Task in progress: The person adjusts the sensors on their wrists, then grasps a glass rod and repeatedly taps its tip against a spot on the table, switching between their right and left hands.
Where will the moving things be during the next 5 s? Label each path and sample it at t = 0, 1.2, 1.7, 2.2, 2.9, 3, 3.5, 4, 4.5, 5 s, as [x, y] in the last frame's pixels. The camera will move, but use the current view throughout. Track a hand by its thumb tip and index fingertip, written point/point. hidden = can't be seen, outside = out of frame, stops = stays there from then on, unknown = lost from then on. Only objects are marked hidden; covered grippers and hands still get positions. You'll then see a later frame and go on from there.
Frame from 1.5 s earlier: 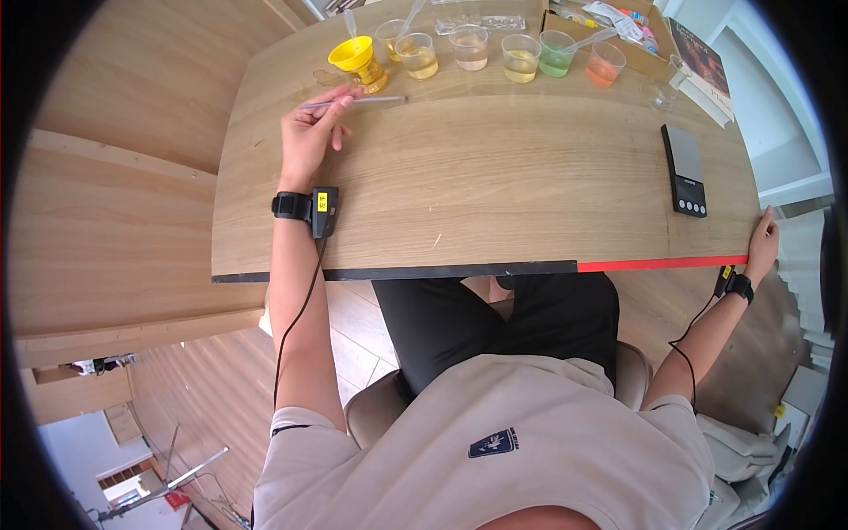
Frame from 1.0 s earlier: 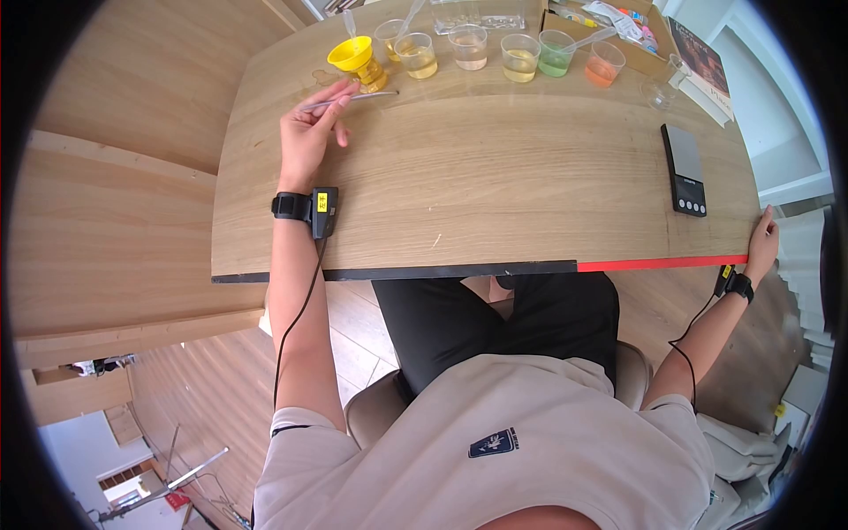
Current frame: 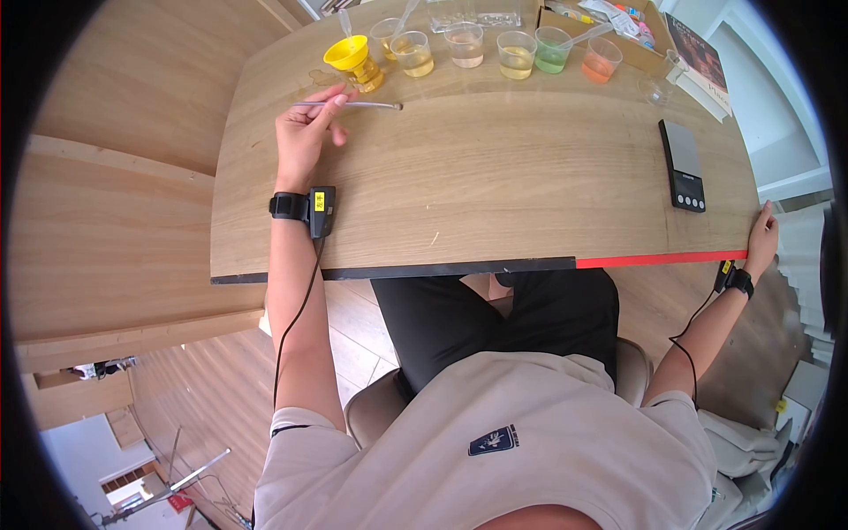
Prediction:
thin glass rod: [348, 103] [448, 80] [392, 173] [560, 150] [414, 104] [389, 117] [434, 94] [541, 170] [356, 100] [379, 88]
left hand: [339, 100]/[344, 90] [450, 80]/[444, 81] [390, 166]/[377, 171] [559, 146]/[547, 148] [416, 104]/[404, 105] [392, 115]/[379, 118] [431, 91]/[419, 97] [536, 164]/[521, 163] [355, 94]/[343, 99] [385, 84]/[374, 87]

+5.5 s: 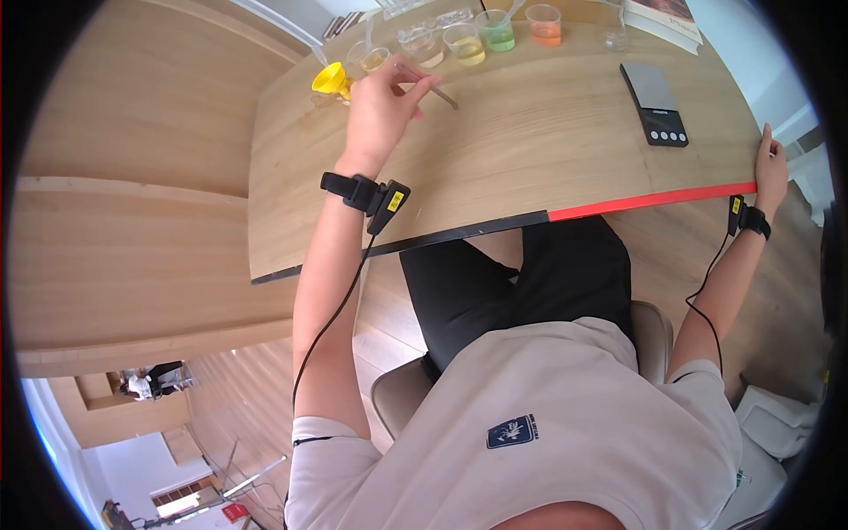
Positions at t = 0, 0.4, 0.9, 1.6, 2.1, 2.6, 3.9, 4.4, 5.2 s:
thin glass rod: [427, 85] [427, 80] [450, 66] [340, 128] [379, 112] [366, 170] [346, 153] [308, 125] [381, 145]
left hand: [433, 82]/[421, 81] [438, 82]/[427, 79] [463, 71]/[452, 69] [353, 122]/[330, 133] [388, 105]/[368, 119] [375, 161]/[352, 182] [353, 144]/[325, 163] [309, 114]/[291, 127] [371, 134]/[342, 154]

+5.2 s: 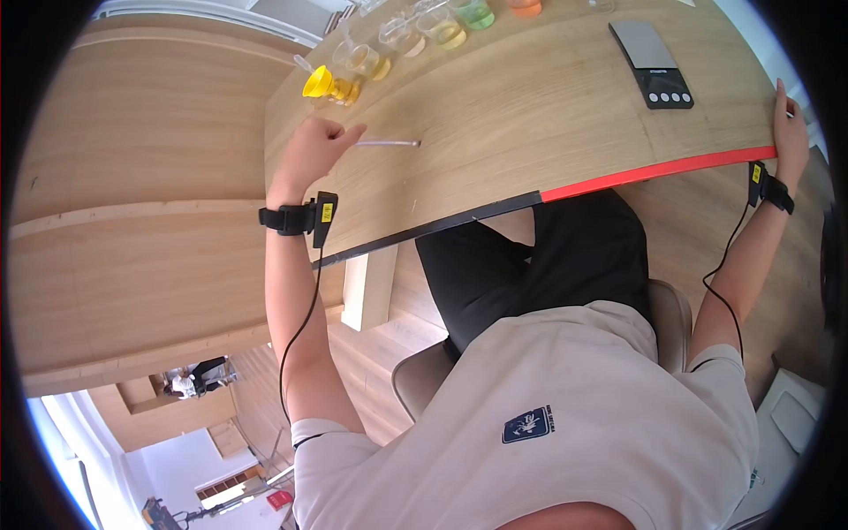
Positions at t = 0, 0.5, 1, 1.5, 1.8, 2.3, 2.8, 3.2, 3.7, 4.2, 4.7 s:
thin glass rod: [370, 142] [306, 146] [361, 111] [334, 161] [309, 135] [395, 90] [394, 73] [410, 67] [421, 67] [432, 56] [429, 60]
left hand: [357, 133]/[334, 156] [301, 136]/[284, 148] [357, 100]/[338, 122] [327, 148]/[307, 160] [308, 125]/[290, 135] [384, 90]/[381, 84] [398, 73]/[391, 71] [410, 64]/[401, 65] [424, 62]/[414, 64] [436, 56]/[419, 59] [430, 58]/[412, 63]

